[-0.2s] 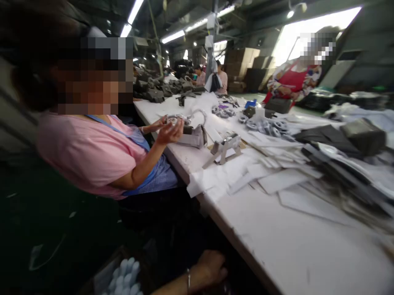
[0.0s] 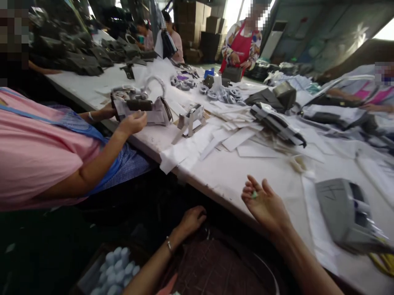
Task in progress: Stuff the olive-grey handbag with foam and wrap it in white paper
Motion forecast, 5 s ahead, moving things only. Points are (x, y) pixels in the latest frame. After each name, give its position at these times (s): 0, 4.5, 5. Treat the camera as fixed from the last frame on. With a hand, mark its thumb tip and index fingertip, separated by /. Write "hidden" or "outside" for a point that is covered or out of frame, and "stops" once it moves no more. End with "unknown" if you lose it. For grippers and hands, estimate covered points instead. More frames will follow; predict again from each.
left hand: (205, 218)/(207, 216) (247, 194)/(262, 187) (245, 195)/(258, 189)

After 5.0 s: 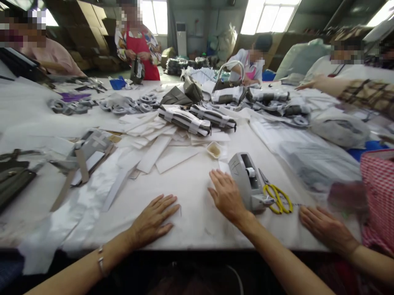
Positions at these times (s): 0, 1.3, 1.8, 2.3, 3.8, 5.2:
handbag wrapped in white paper: (185, 120) (185, 120) (185, 120) (185, 120) (185, 120) (204, 89)
right hand: (212, 188)/(210, 174) (302, 194)/(299, 199) (330, 244)/(306, 243) unknown

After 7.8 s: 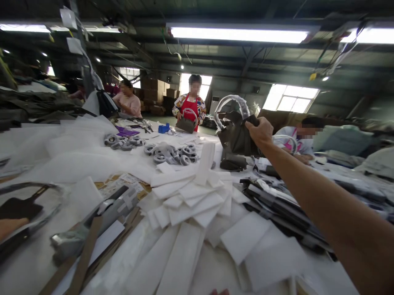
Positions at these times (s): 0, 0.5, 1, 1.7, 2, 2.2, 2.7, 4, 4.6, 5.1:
olive-grey handbag with gold clasp: (238, 139) (250, 230) outside hidden hidden hidden hidden outside outside outside

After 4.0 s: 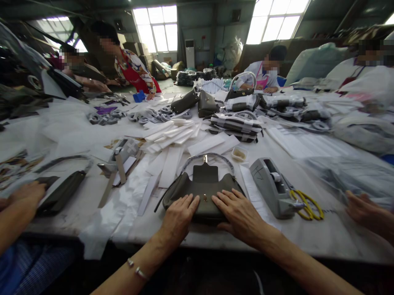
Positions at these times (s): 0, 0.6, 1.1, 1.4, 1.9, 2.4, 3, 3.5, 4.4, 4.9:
olive-grey handbag with gold clasp: (204, 197) (204, 197) (205, 200) (204, 200) (207, 204) (207, 201) (206, 200) (208, 199) (203, 188) (206, 198)
white foam strip: (171, 166) (171, 166) (171, 166) (171, 166) (171, 166) (171, 166) (171, 166) (172, 165) (223, 205) (213, 200)
left hand: (185, 212)/(198, 197) (193, 212)/(201, 202) (194, 212)/(200, 201) (193, 213)/(200, 202) (199, 219)/(204, 210) (191, 224)/(197, 204) (198, 221)/(190, 191) (171, 179)/(167, 175) (195, 214)/(195, 211) (194, 206)/(194, 205)
right hand: (218, 224)/(211, 198) (216, 210)/(207, 200) (207, 201)/(208, 205) (206, 202)/(205, 207) (229, 224)/(210, 203) (214, 224)/(208, 197) (200, 216)/(192, 196) (198, 218)/(192, 198) (206, 207)/(197, 195) (226, 184)/(223, 172)

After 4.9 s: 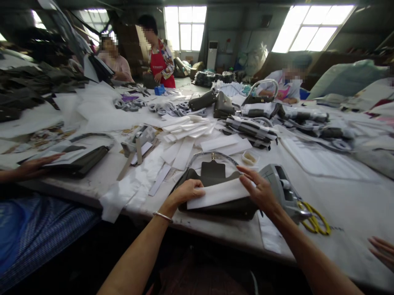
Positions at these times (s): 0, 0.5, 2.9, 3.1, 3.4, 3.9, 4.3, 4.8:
olive-grey handbag with gold clasp: (215, 188) (215, 188) hidden hidden hidden (211, 189) (203, 191) (200, 189)
white foam strip: (219, 193) (214, 195) (208, 164) stops
white wrapping sheet: hidden hidden (199, 136) (197, 136) (198, 135) (200, 131) (223, 189) (241, 191)
left hand: (202, 193)/(201, 193) (213, 204)/(216, 200) unknown
right hand: (236, 178)/(233, 167) (223, 192)/(224, 190) (193, 131)/(197, 131) (189, 140)/(192, 136) (197, 135)/(198, 136) (217, 127)/(218, 130) (227, 187)/(224, 173) (243, 230)/(226, 192)

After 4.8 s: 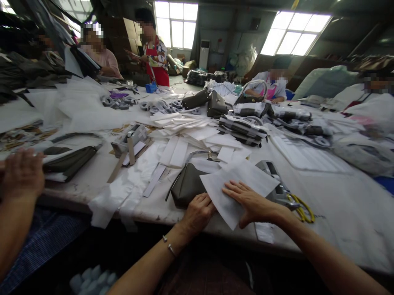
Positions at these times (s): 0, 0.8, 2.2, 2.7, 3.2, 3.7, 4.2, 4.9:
olive-grey handbag with gold clasp: (197, 188) (200, 193) hidden hidden (205, 194) stops
white wrapping sheet: (237, 188) (219, 187) (206, 176) (210, 180) (215, 186) (214, 187) (210, 184) (205, 184)
left hand: (215, 208)/(219, 202) (204, 213)/(209, 208) unknown
right hand: (240, 225)/(223, 190) (205, 207)/(202, 190) (210, 194)/(213, 197) unknown

